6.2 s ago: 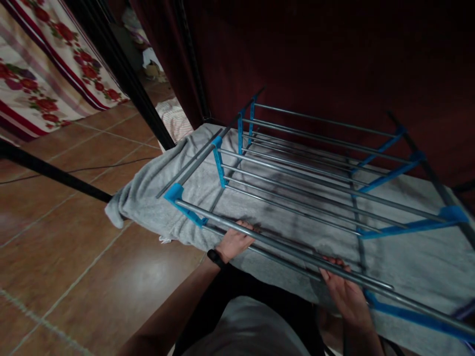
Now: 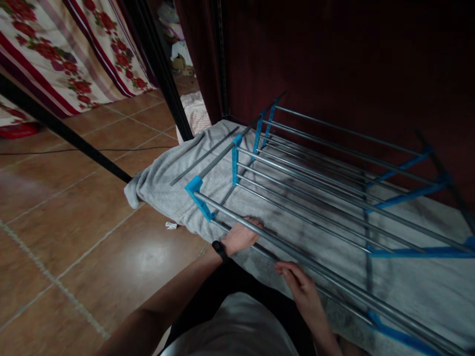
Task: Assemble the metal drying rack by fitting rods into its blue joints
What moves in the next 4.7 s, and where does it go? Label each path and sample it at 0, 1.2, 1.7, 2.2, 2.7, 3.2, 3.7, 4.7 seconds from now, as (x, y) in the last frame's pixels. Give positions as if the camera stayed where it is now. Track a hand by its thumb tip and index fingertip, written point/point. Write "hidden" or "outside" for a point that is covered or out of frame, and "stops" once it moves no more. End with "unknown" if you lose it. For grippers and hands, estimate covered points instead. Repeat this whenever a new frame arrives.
thin silver metal rod: (286, 259) (273, 242) (290, 258) (288, 258) (284, 255) (279, 254) (281, 255) (283, 254)
right hand: (284, 271)/(276, 267) (282, 252)/(275, 241) (281, 258)/(272, 247) (288, 264)/(273, 253) (285, 262)/(275, 251) (269, 258)/(265, 247) (232, 225)/(227, 220) (227, 219)/(226, 219)

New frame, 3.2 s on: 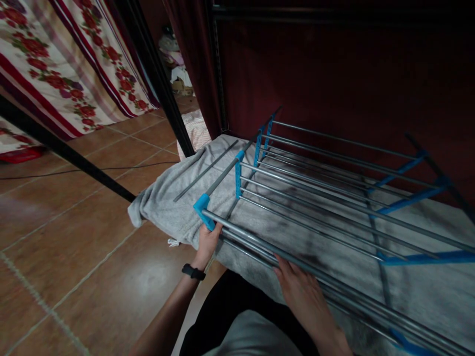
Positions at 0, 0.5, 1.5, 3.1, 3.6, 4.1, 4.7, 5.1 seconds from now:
thin silver metal rod: (289, 268) (291, 270) (294, 268) (296, 254) (304, 266) (309, 264) (297, 261) (297, 269)
left hand: (223, 221)/(220, 226) (224, 221)/(220, 226) (213, 217)/(215, 218) unknown
right hand: (280, 273)/(274, 262) (239, 240)/(233, 234) (234, 234)/(232, 234) (259, 234)/(256, 232) (259, 240)/(255, 233) (296, 255)/(291, 250) (290, 264)/(290, 260) (248, 248)/(249, 247)

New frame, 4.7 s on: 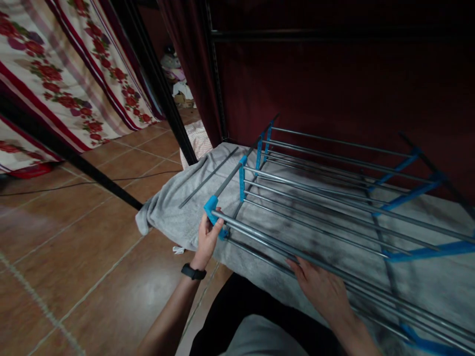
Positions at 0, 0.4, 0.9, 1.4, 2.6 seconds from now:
thin silver metal rod: (301, 260) (301, 267) (300, 265) (302, 267) (304, 271)
left hand: (223, 218)/(220, 212) (213, 216)/(224, 220) stops
right hand: (294, 263)/(294, 260) (253, 248)/(253, 248) (216, 228)/(222, 223) (219, 225)/(225, 225) (222, 224)/(223, 225)

